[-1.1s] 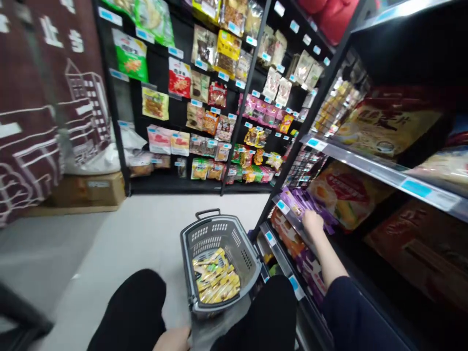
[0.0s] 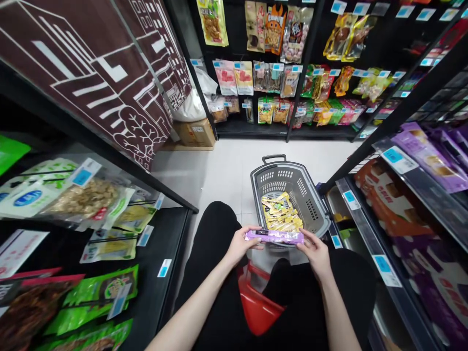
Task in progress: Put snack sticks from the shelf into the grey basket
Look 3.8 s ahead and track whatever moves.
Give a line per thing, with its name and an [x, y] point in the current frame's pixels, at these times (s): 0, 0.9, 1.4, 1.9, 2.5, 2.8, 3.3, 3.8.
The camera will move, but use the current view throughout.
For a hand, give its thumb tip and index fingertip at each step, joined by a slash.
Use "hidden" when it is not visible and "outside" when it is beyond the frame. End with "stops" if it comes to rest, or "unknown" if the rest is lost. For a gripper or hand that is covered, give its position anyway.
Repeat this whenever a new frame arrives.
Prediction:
light purple snack stick: [274, 236] [274, 241] [278, 249] [275, 251] [276, 272] [284, 271] [278, 245] [279, 234]
left hand: [262, 239]/[261, 230] [266, 243]/[264, 233] [274, 255]/[277, 252] [275, 253]/[272, 258] [281, 286]/[286, 271] [265, 307]/[290, 262] [262, 256]/[266, 248] [261, 229]/[265, 233]
right hand: [299, 243]/[301, 229] [296, 241]/[295, 235] [292, 244]/[289, 243] [285, 246]/[285, 250] [292, 240]/[292, 238] [297, 238]/[298, 236] [306, 240]/[299, 239] [304, 236]/[305, 241]

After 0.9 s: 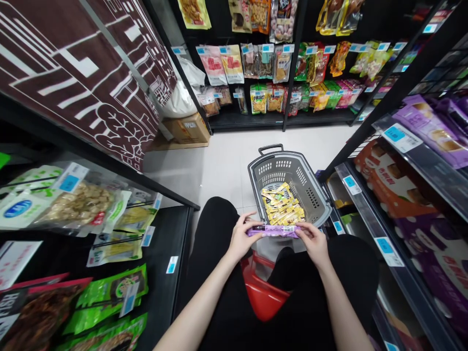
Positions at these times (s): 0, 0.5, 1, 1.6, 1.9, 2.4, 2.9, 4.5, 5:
light purple snack stick: [275, 231] [279, 239] [277, 241] [278, 261] [286, 260] [279, 235] [280, 224] [293, 216] [293, 216]
light purple snack stick: [435, 132] [435, 132] [435, 132] [435, 132] [435, 132] [435, 132] [435, 132] [435, 132] [431, 123]
left hand: [265, 234]/[264, 225] [275, 246]/[277, 242] [275, 244]/[273, 248] [282, 275]/[288, 260] [268, 296]/[292, 251] [262, 248]/[265, 239] [260, 221]/[264, 225] unknown
right hand: [296, 230]/[295, 224] [292, 234]/[289, 232] [286, 236]/[286, 239] [292, 229]/[292, 227] [297, 227]/[298, 225] [305, 228]/[299, 228] [304, 225]/[305, 230] [359, 181]/[354, 177] outside

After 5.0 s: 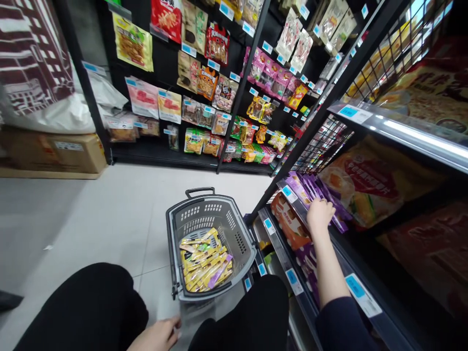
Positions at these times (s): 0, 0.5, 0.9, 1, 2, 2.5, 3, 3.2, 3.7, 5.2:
light purple snack stick: [301, 191] [279, 210] [177, 307] [184, 303] [204, 309] outside outside outside [203, 324] [226, 274]
left hand: [176, 330]/[181, 332] [191, 305]/[195, 311] [160, 294]/[170, 280] [163, 298]/[168, 285] [182, 318]/[183, 310] [203, 342]/outside outside/[212, 337] outside/[217, 326] outside/[195, 316] [188, 327]/[187, 330]
right hand: [318, 204]/[315, 204] [290, 224]/[286, 218] [201, 334]/[189, 340] [209, 314]/[209, 300] [230, 293]/[228, 290] [206, 310]/[202, 309] [214, 295]/[211, 299] [219, 290]/[217, 294] [229, 290]/[228, 289] [246, 267]/[243, 274]

